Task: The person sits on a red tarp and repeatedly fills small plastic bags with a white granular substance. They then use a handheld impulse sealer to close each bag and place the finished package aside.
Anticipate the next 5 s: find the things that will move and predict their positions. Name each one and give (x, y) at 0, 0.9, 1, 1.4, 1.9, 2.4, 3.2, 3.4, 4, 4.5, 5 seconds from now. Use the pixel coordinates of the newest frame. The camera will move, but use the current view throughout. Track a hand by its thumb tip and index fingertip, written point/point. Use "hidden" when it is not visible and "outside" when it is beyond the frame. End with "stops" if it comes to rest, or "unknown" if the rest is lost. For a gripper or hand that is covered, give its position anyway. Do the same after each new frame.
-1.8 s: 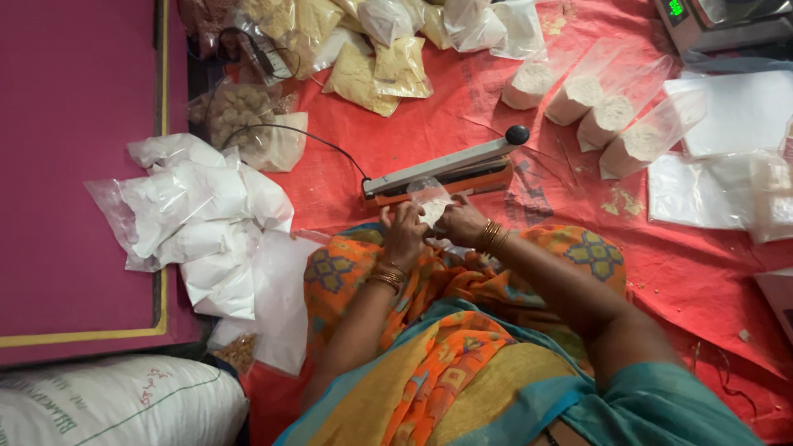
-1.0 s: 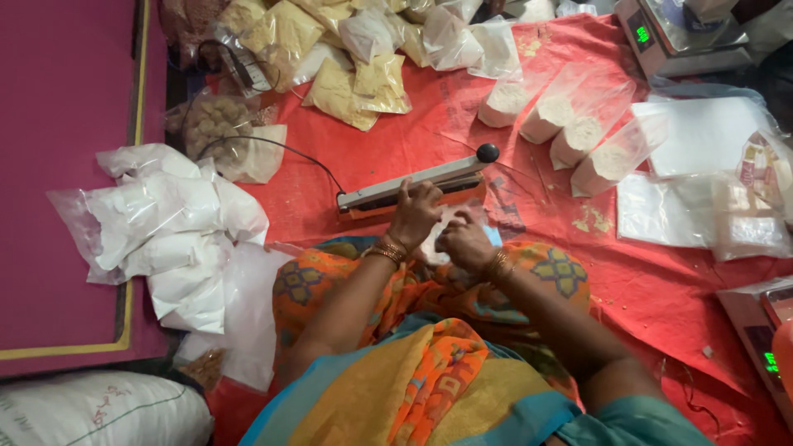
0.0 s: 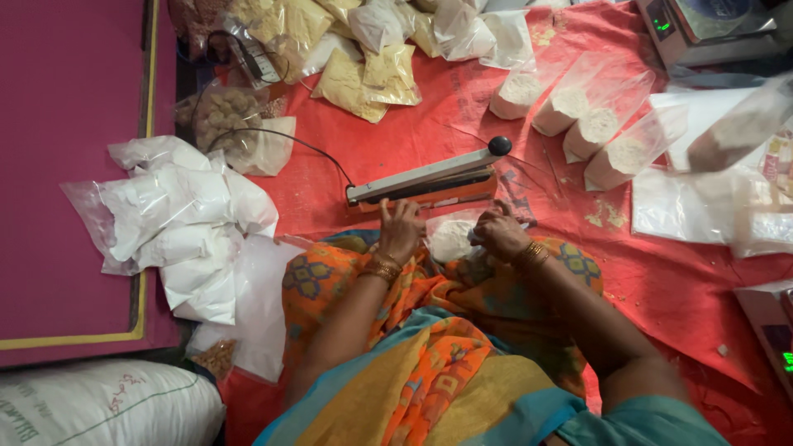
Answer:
light blue cloth mask: (477, 235) (492, 248) (494, 249) (485, 250) (503, 240) (490, 250) (531, 203) stops
left hand: (425, 230)/(424, 233) (424, 252)/(422, 250) (425, 248)/(422, 249) (428, 242)/(425, 243) (446, 201)/(443, 206) (417, 240)/(420, 236) (428, 247)/(432, 232) (434, 252)/(433, 240) (420, 252)/(419, 252) (399, 215)/(400, 217) (415, 221)/(417, 217)
right hand: (477, 241)/(476, 242) (442, 261)/(444, 260) (447, 263)/(448, 261) (487, 242)/(483, 244) (458, 257)/(452, 256) (430, 255)/(435, 250) (526, 213)/(542, 199) (540, 207)/(555, 203) (456, 218)/(452, 214) (471, 211)/(470, 214) (467, 210)/(465, 212)

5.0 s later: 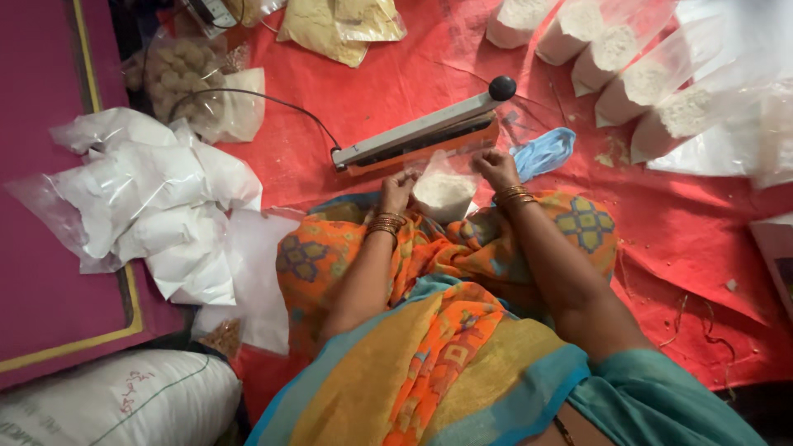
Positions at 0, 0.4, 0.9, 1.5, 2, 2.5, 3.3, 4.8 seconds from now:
left hand: (417, 176)/(419, 171) (411, 173)/(414, 172) (409, 168)/(413, 171) (405, 165)/(410, 170) (403, 164)/(409, 167) (399, 165)/(404, 171) (399, 160)/(407, 168) (398, 157)/(408, 165)
right hand: (473, 159)/(471, 161) (475, 165)/(477, 166) (478, 154)/(482, 157) (494, 118)/(492, 117) (494, 83)/(496, 83) (493, 88)/(494, 85) (488, 85)/(492, 86) (509, 79)/(506, 78)

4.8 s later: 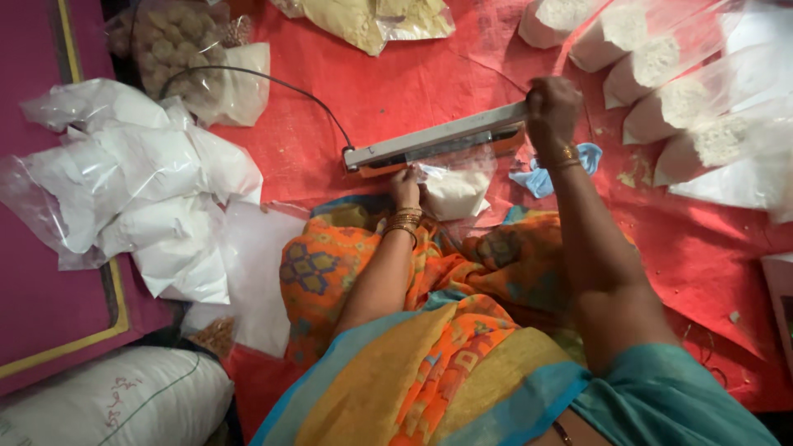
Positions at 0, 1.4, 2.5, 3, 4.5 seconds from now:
clear plastic bag of white powder: (455, 190) (481, 259) hidden hidden hidden
clear plastic bag of white powder: (706, 147) (706, 147) (706, 147) (706, 147) (619, 170)
orange and grey impulse sealer: (439, 140) (453, 153) stops
left hand: (413, 161)/(422, 170) (473, 239)/(470, 238) (426, 227)/(428, 214) (494, 270)/(494, 257) (443, 263)/(439, 250)
right hand: (540, 96)/(536, 94) (525, 187)/(513, 174) (493, 127)/(476, 111) (626, 174)/(621, 166) (691, 149)/(674, 147)

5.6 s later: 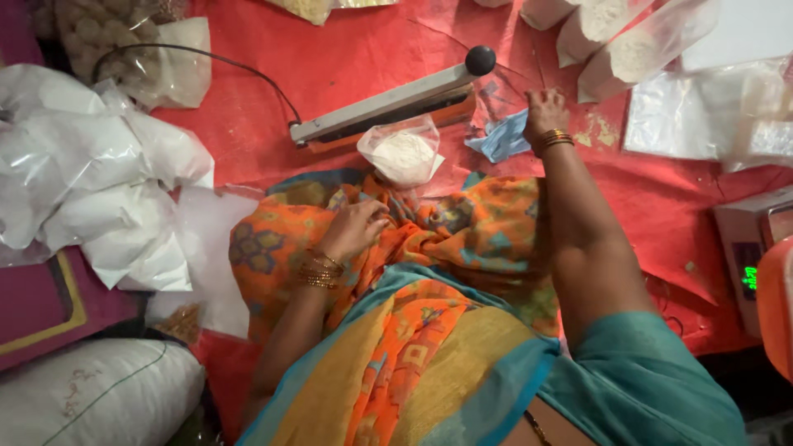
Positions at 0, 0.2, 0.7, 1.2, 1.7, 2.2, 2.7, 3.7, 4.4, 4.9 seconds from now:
clear plastic bag of white powder: (403, 155) (403, 155) (403, 155) (403, 155) (403, 155) (402, 161) (380, 147) (418, 139) (428, 158) (436, 149)
light blue cloth mask: (503, 138) (503, 138) (446, 137) (376, 213) (462, 202) (432, 162) (446, 134) (466, 134) (461, 155) (480, 164)
left hand: (387, 221)/(385, 211) (395, 221)/(394, 211) (413, 203)/(407, 172) (338, 169)/(338, 194) (433, 229)/(432, 220) (377, 149)/(381, 125) (369, 134)/(370, 132) (401, 167)/(404, 161) (405, 133)/(402, 137) (407, 177)/(405, 171)
right hand: (533, 121)/(525, 96) (523, 118)/(520, 110) (459, 136)/(462, 130) (415, 223)/(407, 209) (488, 161)/(475, 141) (404, 139)/(407, 117) (377, 146)/(385, 149) (424, 168)/(416, 170) (464, 157)/(456, 161) (420, 188)/(418, 187)

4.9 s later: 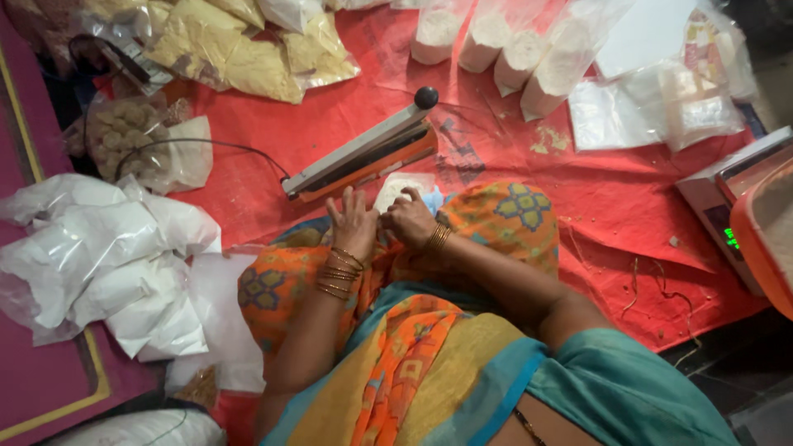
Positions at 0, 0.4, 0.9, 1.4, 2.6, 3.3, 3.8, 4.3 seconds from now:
clear plastic bag of white powder: (398, 193) (398, 205) (393, 203) (385, 201) (392, 198) (391, 214) (380, 203) (391, 206)
light blue cloth mask: (432, 198) (429, 196) (452, 183) (426, 211) (418, 210) (410, 218) (442, 152) (438, 170)
left hand: (375, 221)/(373, 216) (365, 214)/(368, 217) (373, 166)/(372, 167) (367, 229)/(368, 219) (372, 207)/(369, 200) (365, 218)/(359, 218) (331, 202)/(326, 186) (370, 208)/(366, 197)
right hand: (390, 229)/(388, 228) (419, 221)/(412, 215) (418, 215)/(412, 214) (376, 240)/(378, 236) (375, 237)/(375, 232) (427, 228)/(420, 218) (453, 166)/(454, 146) (414, 207)/(415, 190)

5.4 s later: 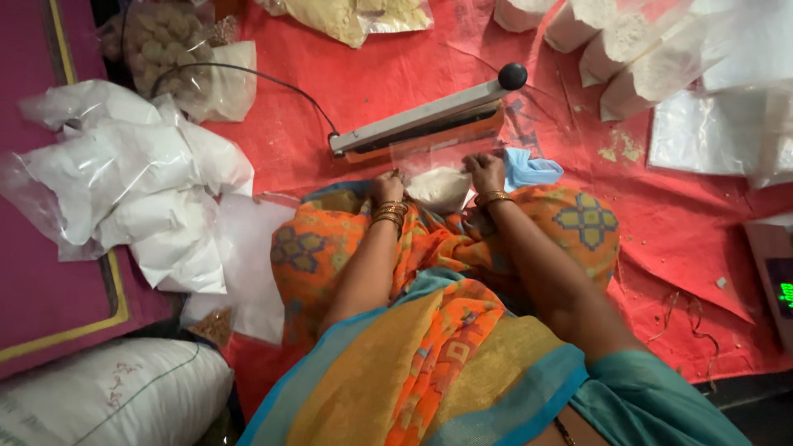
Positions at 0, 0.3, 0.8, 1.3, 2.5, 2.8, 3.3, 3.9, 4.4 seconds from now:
left hand: (399, 167)/(407, 172) (400, 155)/(407, 164) (398, 143)/(405, 154) (398, 146)/(405, 152) (393, 144)/(401, 150) (398, 143)/(404, 150) (399, 140)/(408, 147) (397, 141)/(406, 147) (398, 156)/(401, 154)
right hand: (466, 155)/(464, 157) (473, 137)/(473, 146) (474, 117)/(471, 131) (516, 58)/(516, 59) (500, 62)/(504, 66) (501, 64)/(504, 70) (543, 67)/(534, 61) (443, 143)/(426, 128) (460, 149)/(465, 134)

